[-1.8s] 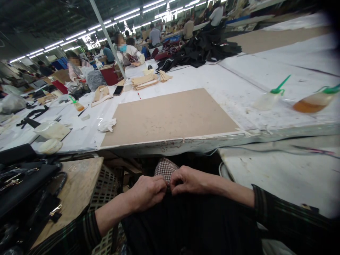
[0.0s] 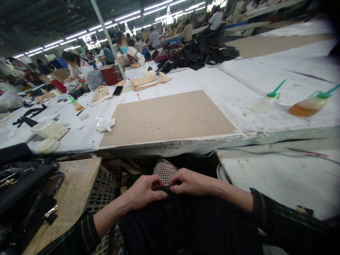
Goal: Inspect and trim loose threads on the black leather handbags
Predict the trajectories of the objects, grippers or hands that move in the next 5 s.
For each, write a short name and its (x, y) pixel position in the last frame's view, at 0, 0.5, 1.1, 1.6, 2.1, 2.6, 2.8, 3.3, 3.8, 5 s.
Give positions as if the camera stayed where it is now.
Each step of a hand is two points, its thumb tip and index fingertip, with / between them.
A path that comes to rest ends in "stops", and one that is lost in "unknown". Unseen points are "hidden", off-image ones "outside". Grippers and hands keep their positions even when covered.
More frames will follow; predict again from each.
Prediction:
black leather handbag: (187, 225) (186, 226) (185, 223) (187, 226) (187, 227) (186, 220) (187, 220) (188, 221) (190, 224) (190, 219)
left hand: (165, 195)/(165, 191) (164, 194)/(163, 199) (163, 192)/(164, 198) (166, 194)/(166, 199) (171, 194)/(171, 198) (157, 198)/(153, 186) (159, 197)/(156, 188) (159, 192)/(159, 192) stops
right hand: (174, 191)/(177, 195) (174, 192)/(176, 195) (185, 198)/(186, 201) (183, 195)/(190, 202) (180, 195)/(188, 200) (175, 195)/(175, 197) (174, 195)/(170, 196) (173, 195)/(170, 198) (175, 195)/(174, 199) (176, 190)/(180, 192)

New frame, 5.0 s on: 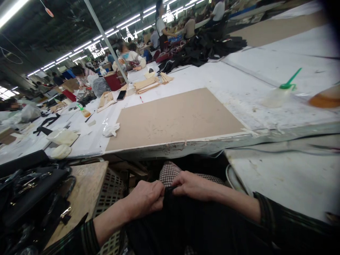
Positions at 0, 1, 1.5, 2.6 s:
black leather handbag: (194, 225) (192, 231) (194, 231) (199, 231)
left hand: (161, 198)/(162, 197) (161, 194)/(161, 195) (164, 195)/(163, 188) (156, 212)/(160, 214)
right hand: (179, 195)/(182, 197) (176, 196)/(167, 198) (179, 198)/(170, 200) (178, 196)/(173, 200)

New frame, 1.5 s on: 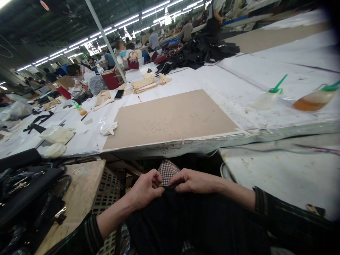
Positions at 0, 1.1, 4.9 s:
left hand: (163, 190)/(162, 184) (157, 206)/(159, 208) unknown

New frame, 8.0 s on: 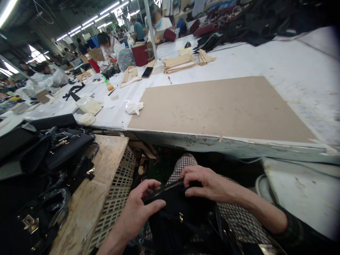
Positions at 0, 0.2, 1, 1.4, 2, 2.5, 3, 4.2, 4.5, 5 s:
black leather handbag: (183, 222) (186, 224) (189, 222) (189, 223) (191, 224) (192, 226) (195, 227) (196, 230) (195, 231) (198, 230)
left hand: (164, 201)/(162, 188) (169, 196)/(170, 192) (163, 182)/(166, 184) (169, 198)/(159, 189) (170, 200)/(161, 194) (172, 199)/(164, 190) (175, 203)/(170, 200) (177, 211)/(185, 214) (174, 211)/(169, 191) (177, 203)/(176, 201)
right hand: (185, 195)/(188, 191) (186, 196)/(189, 192) (195, 205)/(196, 201) (198, 211)/(202, 209) (185, 187)/(185, 184) (195, 202)/(195, 203) (196, 209)/(195, 212) (186, 211)/(182, 213) (186, 209)/(182, 207) (187, 192)/(192, 194)

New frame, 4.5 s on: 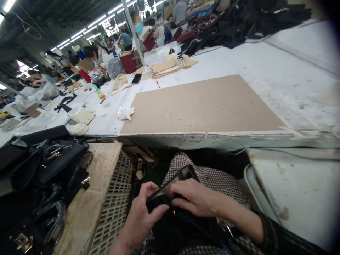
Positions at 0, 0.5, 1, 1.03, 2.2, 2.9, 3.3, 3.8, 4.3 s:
black leather handbag: (183, 222) (187, 221) (187, 221) (187, 220) (184, 217) (188, 220) (188, 222) (191, 222) (194, 219)
left hand: (165, 207)/(160, 189) (165, 198)/(166, 197) (167, 200)/(165, 197) (167, 200)/(166, 196) (163, 193)/(164, 194) (171, 193)/(174, 192) (164, 194)/(165, 195) (167, 193)/(169, 193) (172, 190)/(172, 194)
right hand: (174, 203)/(172, 201) (176, 188)/(182, 189) (183, 191)/(186, 191) (183, 189)/(187, 191) (180, 183)/(185, 184) (184, 182)/(187, 185) (185, 186)/(188, 187) (188, 191)/(192, 192) (194, 185)/(196, 188)

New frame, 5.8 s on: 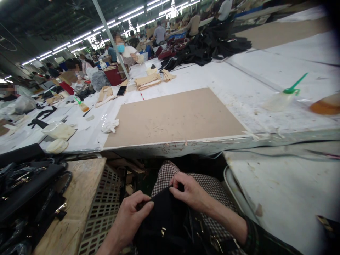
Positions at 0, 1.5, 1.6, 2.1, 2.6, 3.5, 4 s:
black leather handbag: (170, 227) (180, 243) (181, 242) (189, 237) (185, 230) stops
left hand: (152, 202)/(152, 208) (142, 210)/(153, 200) (152, 212)/(166, 193) (175, 203)/(169, 204) (171, 198)/(163, 199) (171, 212)/(164, 210) (170, 203)/(163, 203)
right hand: (172, 188)/(177, 191) (225, 250)/(202, 204) (219, 244)/(199, 205) (218, 231)/(207, 207) (216, 218)/(207, 205) (215, 215)/(206, 210) (209, 217)/(209, 221)

